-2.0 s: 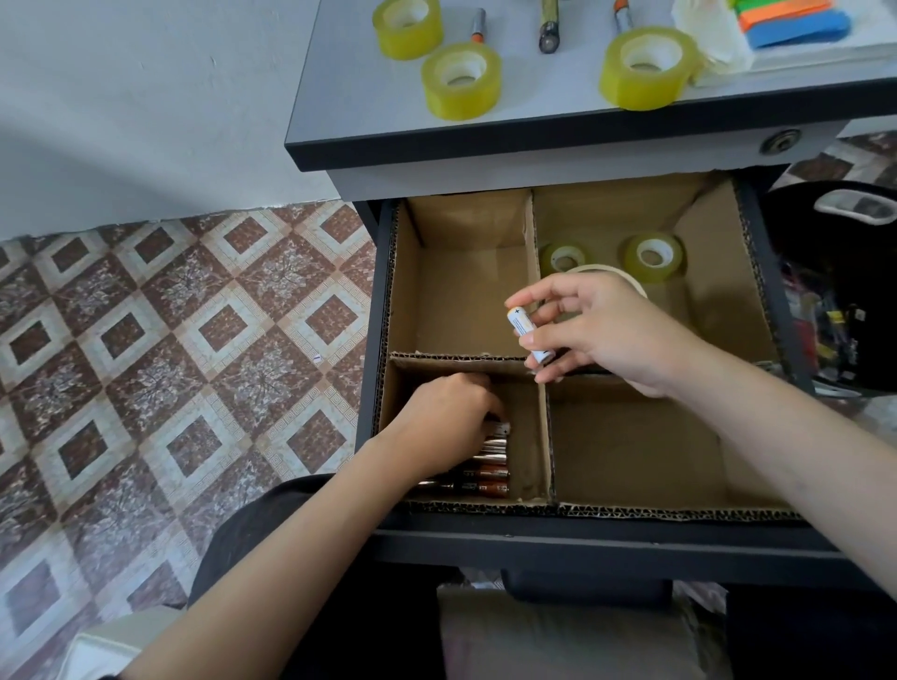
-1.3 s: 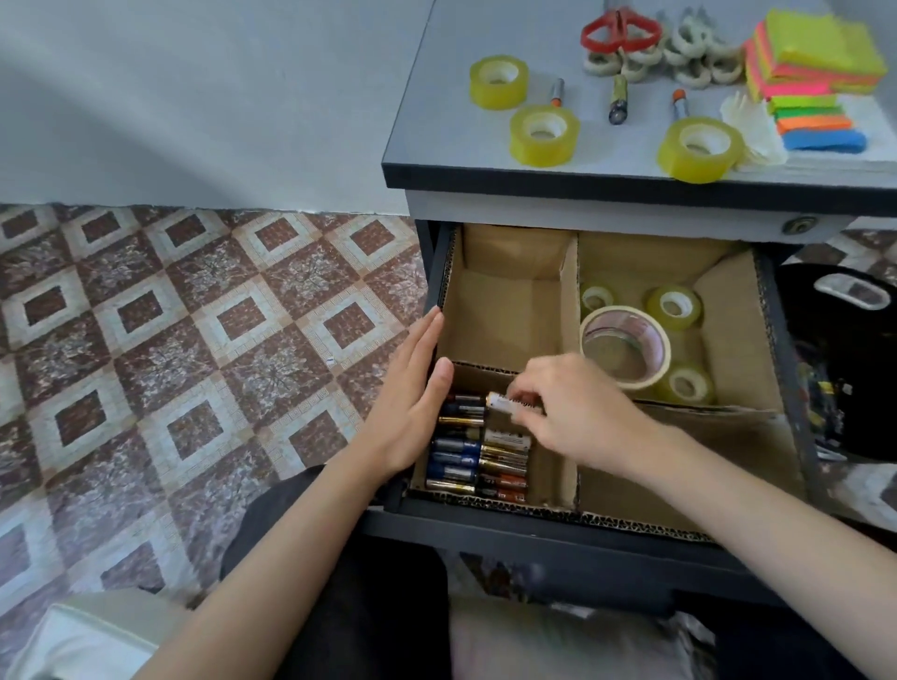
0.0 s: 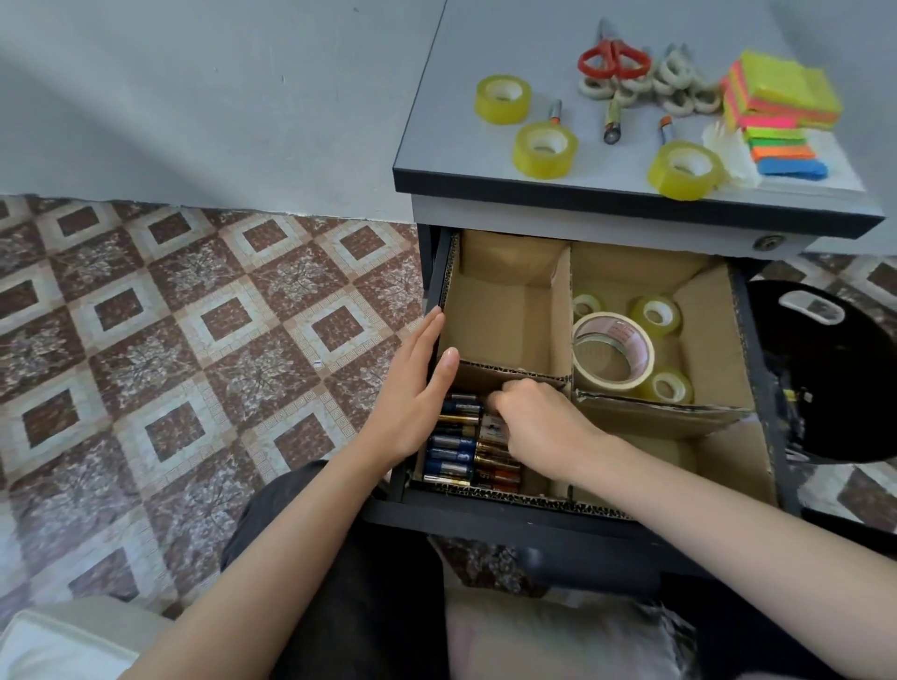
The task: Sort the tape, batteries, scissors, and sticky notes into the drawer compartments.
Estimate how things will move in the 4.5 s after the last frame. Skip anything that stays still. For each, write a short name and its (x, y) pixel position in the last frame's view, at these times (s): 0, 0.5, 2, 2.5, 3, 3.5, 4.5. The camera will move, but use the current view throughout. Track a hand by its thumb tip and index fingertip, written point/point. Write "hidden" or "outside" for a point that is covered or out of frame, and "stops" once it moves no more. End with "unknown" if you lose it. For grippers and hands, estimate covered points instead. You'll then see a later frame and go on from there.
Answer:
green and black battery: (612, 121) (612, 121) (606, 76) (480, 411) hidden hidden (508, 414)
silver battery with orange end: (667, 130) (667, 130) (706, 82) (573, 355) (553, 366) (550, 366) (553, 357)
left hand: (459, 344)/(444, 308) (480, 253)/(492, 239) (614, 109)/(632, 29) (483, 422)/(494, 401) (486, 407)/(512, 397) (497, 404)/(510, 400) (443, 350)/(462, 338)
right hand: (507, 415)/(490, 419) (620, 254)/(624, 257) (708, 82)/(699, 53) (573, 351)/(561, 331) (546, 363)/(544, 356) (547, 364)/(540, 356) (557, 356)/(555, 350)

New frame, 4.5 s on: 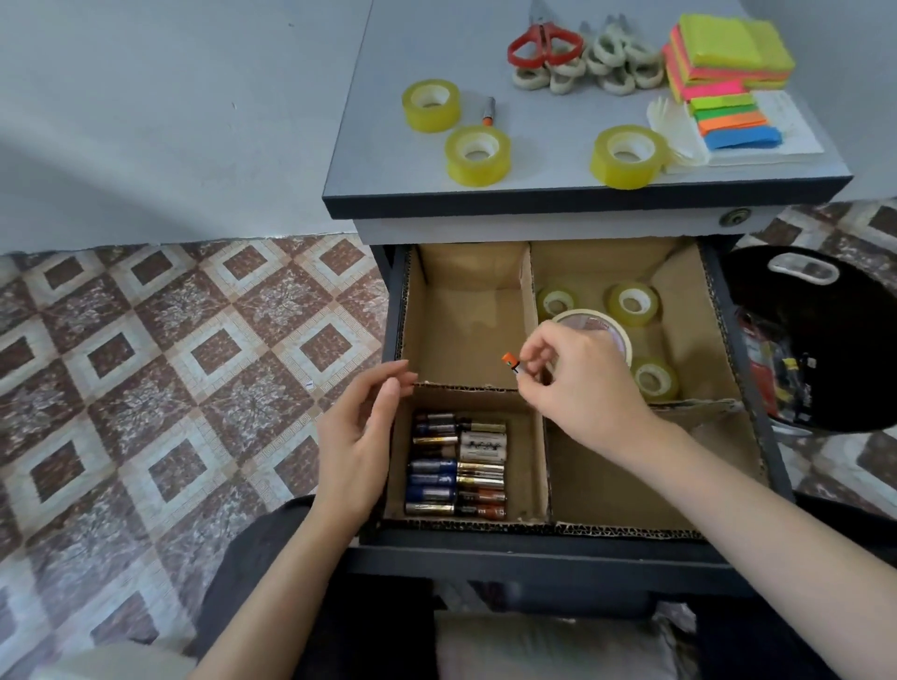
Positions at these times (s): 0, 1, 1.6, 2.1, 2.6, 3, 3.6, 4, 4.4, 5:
silver battery with orange end: (516, 367) hidden (477, 417) stops
silver battery with orange end: (488, 112) (488, 112) (488, 112) (488, 112) (488, 112) (487, 117) (519, 58) (476, 274) (505, 466) (529, 498)
yellow tape roll: (629, 156) (629, 156) (629, 156) (629, 156) (629, 156) (628, 148) (629, 158) (578, 224) (536, 326) (552, 320)
left hand: (393, 379)/(414, 363) (362, 369)/(401, 355) (369, 370)/(405, 360) (426, 313)/(437, 299) (469, 113)/(468, 108) (500, 86)/(501, 82) (526, 48)/(518, 55) (487, 256)/(489, 256) (509, 464)/(506, 457) (513, 473)/(521, 460)
right hand: (518, 367)/(515, 361) (512, 487)/(491, 453) (512, 393)/(508, 401) (538, 308)/(540, 315) (579, 103)/(574, 109) (621, 148)/(620, 151) (602, 178)/(618, 126) (573, 253)/(572, 225) (528, 355)/(528, 332) (546, 349)/(546, 327)

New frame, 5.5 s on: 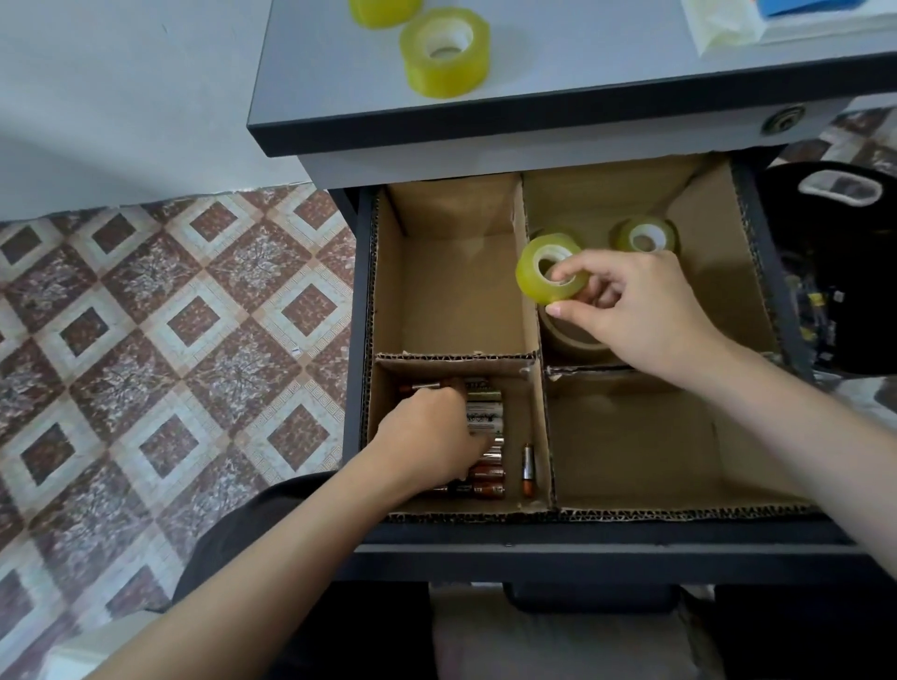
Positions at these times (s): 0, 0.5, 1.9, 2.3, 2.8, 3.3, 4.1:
yellow tape roll: (551, 268) (613, 246) (560, 241) stops
yellow tape roll: (384, 7) (384, 7) (384, 7) (384, 7) (384, 7) outside (569, 261)
yellow tape roll: (446, 50) (446, 50) (446, 50) (446, 50) (446, 50) (444, 55) (731, 230)
left hand: (487, 427)/(471, 409) (498, 389)/(502, 380) (531, 301)/(541, 239) (507, 255)/(504, 258) (350, 18)/outside (410, 15)/outside (597, 291)/(587, 202)
right hand: (545, 305)/(543, 277) (603, 274)/(608, 245) (596, 219)/(572, 215) (590, 163)/(578, 173) (386, 71)/outside (388, 50)/outside (703, 260)/(730, 171)

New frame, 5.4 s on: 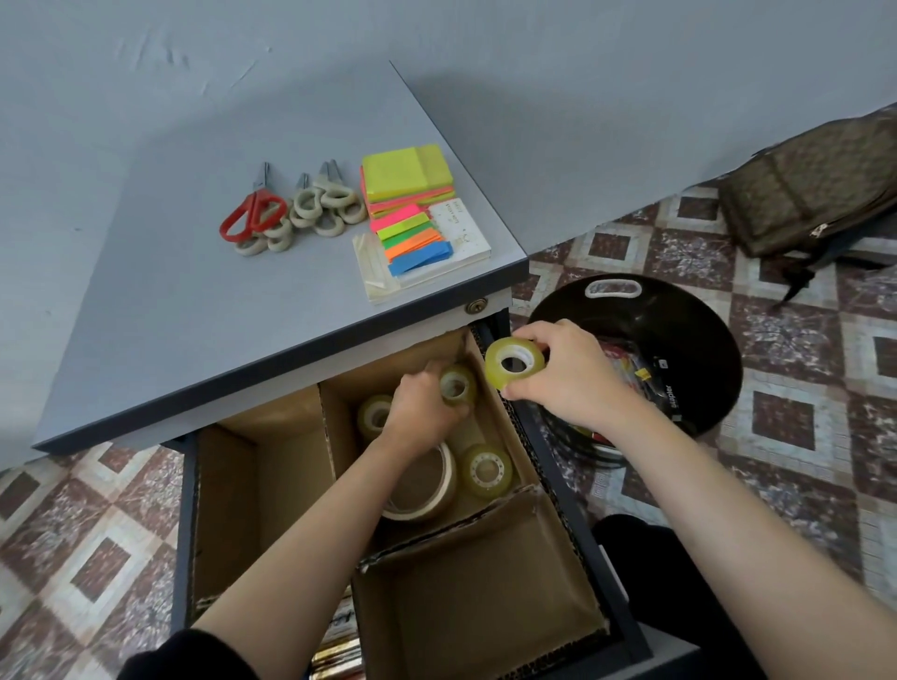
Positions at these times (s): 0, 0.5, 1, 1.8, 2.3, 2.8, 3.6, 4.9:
yellow tape roll: (514, 363) (509, 364) (464, 404) (485, 466) (488, 465) (493, 459) stops
red-handled scissors: (256, 209) (256, 209) (256, 209) (256, 209) (256, 209) (256, 209) (251, 201) (224, 254)
white-handled scissors: (321, 196) (321, 196) (321, 196) (321, 196) (321, 196) (321, 196) hidden (285, 236)
left hand: (468, 400)/(447, 354) (450, 406)/(434, 354) (408, 506)/(366, 437) (403, 492)/(365, 425) (402, 490)/(369, 426) (349, 468)/(322, 401) (293, 247)/(265, 191) (244, 262)/(202, 263)
right hand: (494, 386)/(506, 322) (490, 390)/(498, 326) (449, 438)/(443, 371) (486, 462)/(492, 445) (479, 465)/(476, 437) (373, 409)/(381, 383) (275, 240)/(266, 195) (250, 267)/(309, 250)

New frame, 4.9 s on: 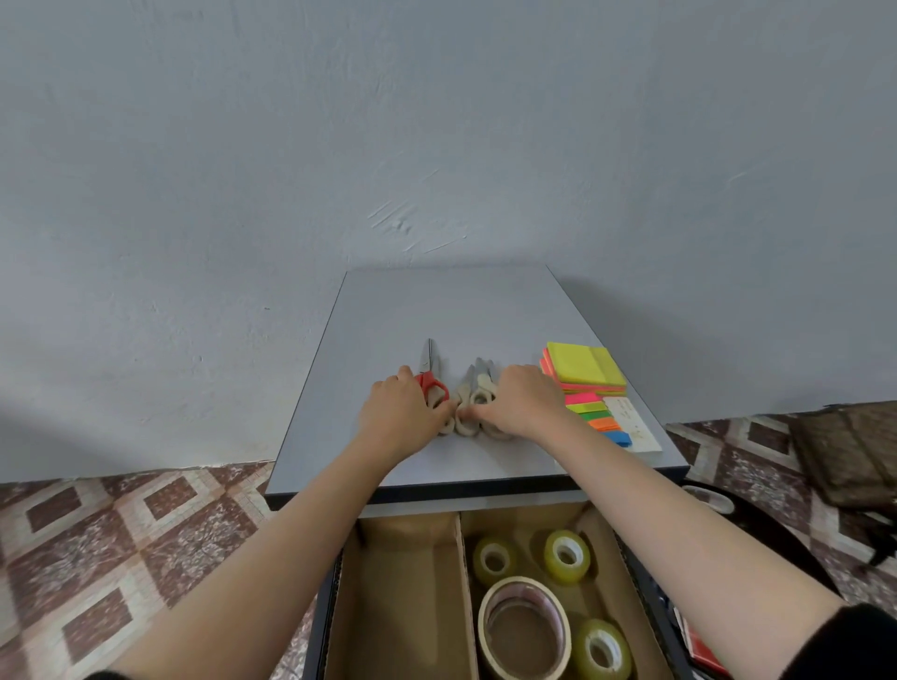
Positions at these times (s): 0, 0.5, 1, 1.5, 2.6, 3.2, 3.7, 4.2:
red-handled scissors: (430, 383) (404, 364) (369, 640) (409, 594) (413, 622) stops
white-handled scissors: (485, 386) (499, 378) (534, 576) (532, 617) (518, 617) (387, 638) (381, 642) (382, 646)
left hand: (452, 396)/(411, 383) (426, 403)/(377, 346) outside/(365, 629) (420, 675)/(395, 606) (372, 647)/(336, 573) (362, 646)/(336, 574) (363, 641)/(336, 573) (359, 629)/(337, 574)
right hand: (459, 402)/(503, 402) (477, 388)/(523, 392) (507, 620)/(531, 596) (515, 645)/(537, 626) (501, 645)/(521, 612) (365, 646)/(409, 645) (392, 628)/(396, 611) (437, 555)/(424, 565)

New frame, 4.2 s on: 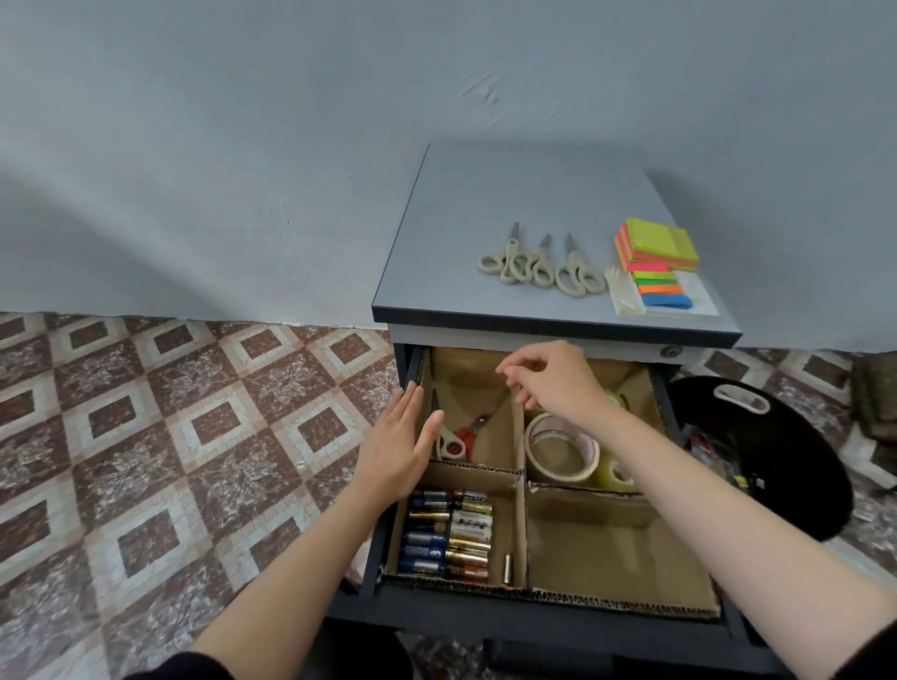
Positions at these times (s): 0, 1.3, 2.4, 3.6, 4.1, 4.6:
white-handled scissors: (540, 264) (536, 265) (468, 395) (500, 443) stops
white-handled scissors: (576, 271) (572, 260) (591, 388) (566, 425) (485, 405) (467, 419)
left hand: (440, 410)/(420, 379) (557, 284)/(525, 270) (483, 433)/(475, 364) (480, 402)/(479, 381) (440, 418)/(421, 380) (433, 420)/(421, 379)
right hand: (507, 367)/(495, 372) (547, 275)/(578, 266) (571, 425)/(569, 382) (550, 453)/(553, 416) (466, 436)/(483, 413) (451, 437)/(469, 423)

